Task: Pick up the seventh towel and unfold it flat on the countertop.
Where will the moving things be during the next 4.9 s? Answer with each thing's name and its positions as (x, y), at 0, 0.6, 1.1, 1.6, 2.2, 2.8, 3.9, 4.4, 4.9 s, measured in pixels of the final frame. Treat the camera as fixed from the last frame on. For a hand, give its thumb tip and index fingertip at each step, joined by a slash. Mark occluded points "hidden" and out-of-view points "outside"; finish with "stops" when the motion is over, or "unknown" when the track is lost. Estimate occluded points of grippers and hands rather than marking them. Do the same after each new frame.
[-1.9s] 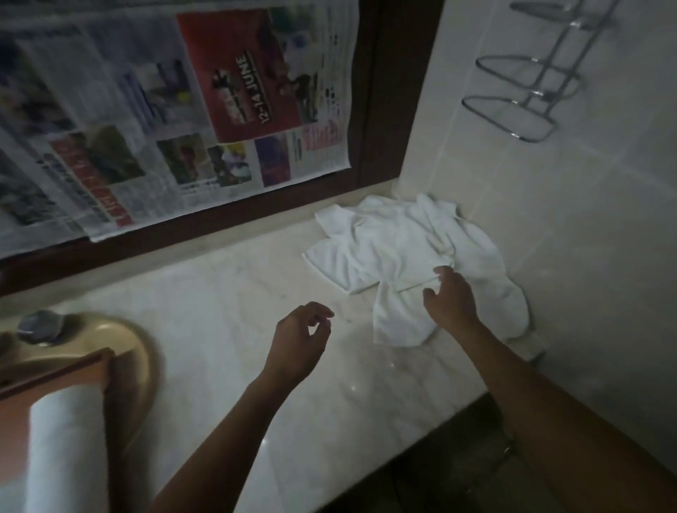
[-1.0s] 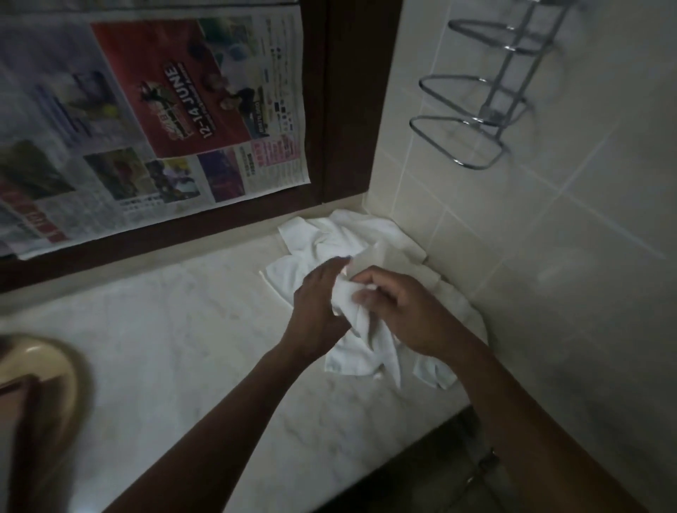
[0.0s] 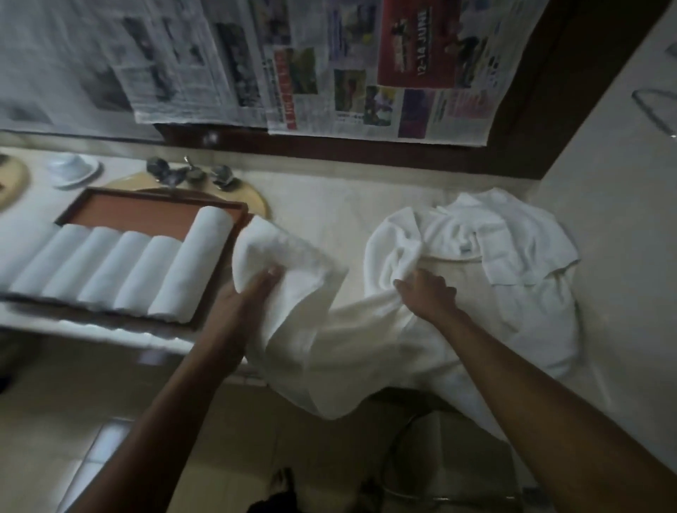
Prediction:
white hand towel: (338, 349) (337, 337) (344, 326) (284, 387) (292, 387) (274, 377) (299, 372) (326, 287) (336, 256)
pile of crumpled white towels: (492, 259) (498, 251) (504, 267) stops
left hand: (274, 264)/(277, 268) (280, 290)/(275, 295) (305, 253)/(315, 267) (278, 288)/(285, 288) (258, 322)/(260, 326) (250, 306)/(259, 314) (235, 313)/(230, 325) (270, 193)/(266, 199) (291, 162)/(289, 164)
right hand: (398, 280)/(417, 277) (531, 213)/(534, 205) (478, 278)/(474, 238) (355, 377)/(353, 375) (349, 395)/(369, 383) (298, 352)/(314, 352) (390, 344)/(396, 341) (400, 214)/(407, 213) (402, 175)/(409, 181)

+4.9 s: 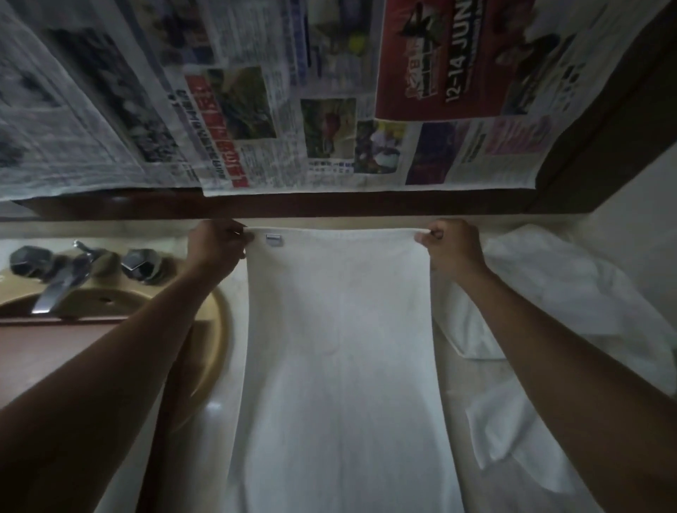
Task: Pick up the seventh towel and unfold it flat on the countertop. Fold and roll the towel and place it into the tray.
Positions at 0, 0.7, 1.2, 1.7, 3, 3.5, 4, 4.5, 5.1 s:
white hand towel: (341, 381) (336, 349) (335, 370) (342, 408) (336, 452) (340, 444) (342, 431) (346, 423) (335, 437)
left hand: (249, 237)/(246, 238) (317, 272)/(315, 249) (313, 314)/(310, 285) (300, 384)/(294, 349) outside/(276, 500) (336, 511)/(326, 460) (441, 421)/(429, 398) (453, 407)/(434, 401) (364, 389)/(367, 403)
right hand: (417, 236)/(431, 249) (344, 274)/(349, 253) (350, 313)/(352, 286) (384, 363)/(385, 332) outside/(398, 476) (401, 455)/(410, 419) (418, 264)/(420, 260) (412, 238)/(411, 240) (350, 225)/(346, 223)

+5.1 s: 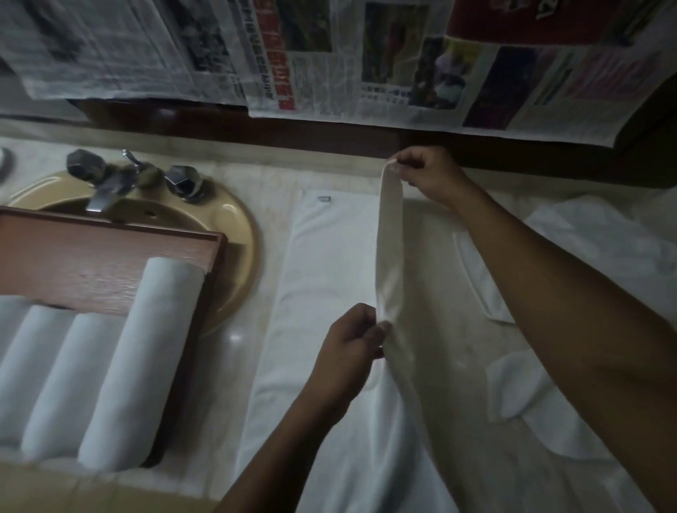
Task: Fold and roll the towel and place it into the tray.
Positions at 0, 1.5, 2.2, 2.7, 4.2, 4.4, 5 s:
white hand towel: (349, 365) (315, 335) (316, 337) (314, 339) (314, 335) (313, 336) (314, 346)
left hand: (384, 324)/(385, 337) (274, 326)/(270, 333) (281, 323)/(270, 333) (285, 324)/(275, 330) (265, 339)/(263, 362) (264, 350)/(255, 365) (296, 383)/(307, 375)
right hand: (392, 165)/(389, 164) (370, 193)/(377, 195) (316, 225)/(312, 205) (309, 257)/(305, 235) (309, 257)/(307, 239) (308, 258)/(307, 239) (304, 284)/(306, 256)

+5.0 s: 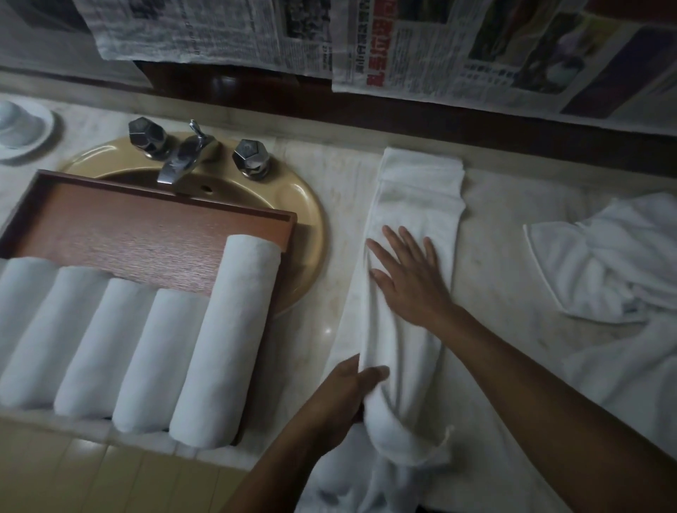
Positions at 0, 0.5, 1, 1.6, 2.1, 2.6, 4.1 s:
white hand towel: (397, 333) (387, 338) (396, 339) (393, 340) (395, 346) (400, 363) (398, 368)
left hand: (386, 370)/(392, 362) (341, 390)/(322, 400) (369, 404)/(352, 410) (343, 406)/(329, 411) (343, 416)/(327, 415) (323, 434)/(326, 439) outside/(332, 508)
right hand: (376, 270)/(375, 242) (377, 272)/(375, 243) (371, 303)/(368, 272) (359, 338)/(354, 303) (423, 405)/(436, 388) (427, 443)/(430, 441) outside

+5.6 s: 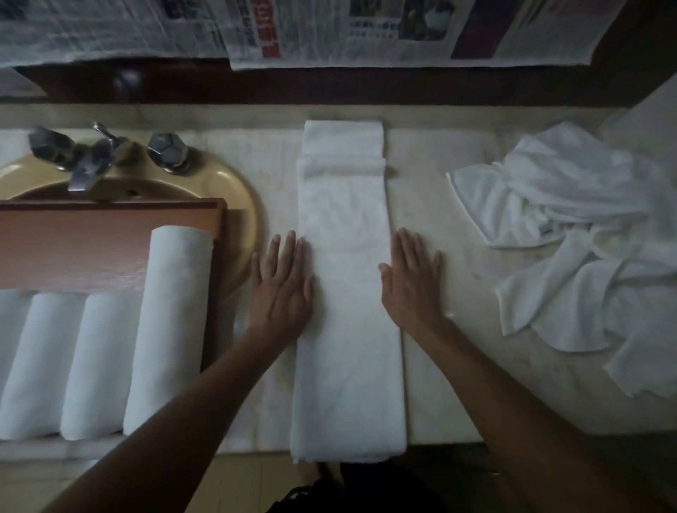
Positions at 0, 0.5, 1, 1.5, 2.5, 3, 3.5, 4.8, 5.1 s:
white hand towel: (347, 291) (347, 282) (347, 262) (350, 243) (350, 270) (347, 306) stops
left hand: (309, 276)/(298, 243) (322, 273)/(312, 234) (341, 266)/(336, 235) (345, 279)/(339, 245) (323, 422)/(331, 386) (289, 446)/(330, 434) (310, 436)/(317, 435) (300, 442)/(316, 437) (308, 429)/(319, 425)
right hand: (387, 267)/(398, 239) (382, 250)/(393, 219) (359, 245)/(365, 215) (364, 263)/(369, 230) (369, 422)/(374, 376) (400, 452)/(391, 432) (402, 427)/(402, 416) (401, 436)/(378, 420) (402, 418)/(384, 411)

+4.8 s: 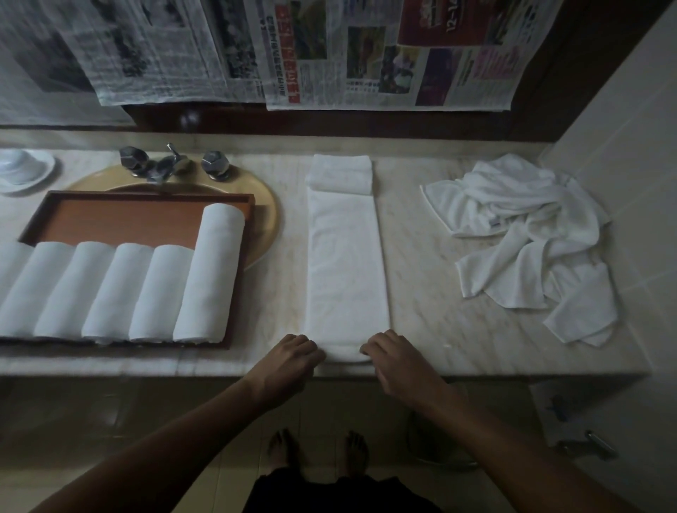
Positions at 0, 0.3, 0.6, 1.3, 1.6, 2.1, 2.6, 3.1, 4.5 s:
left hand: (301, 368)/(314, 366) (308, 352)/(317, 350) (308, 347)/(314, 346) (303, 366)/(319, 348) (308, 356)/(316, 343) (308, 336)/(309, 336) (326, 354)/(339, 335) (318, 345)/(326, 338) (321, 331)/(319, 318)
right hand: (382, 367)/(364, 354) (383, 353)/(369, 349) (380, 346)/(371, 343) (385, 364)/(366, 342) (381, 350)/(373, 340) (378, 346)/(359, 337) (371, 348)/(359, 330) (377, 341)/(370, 334) (379, 364)/(356, 333)

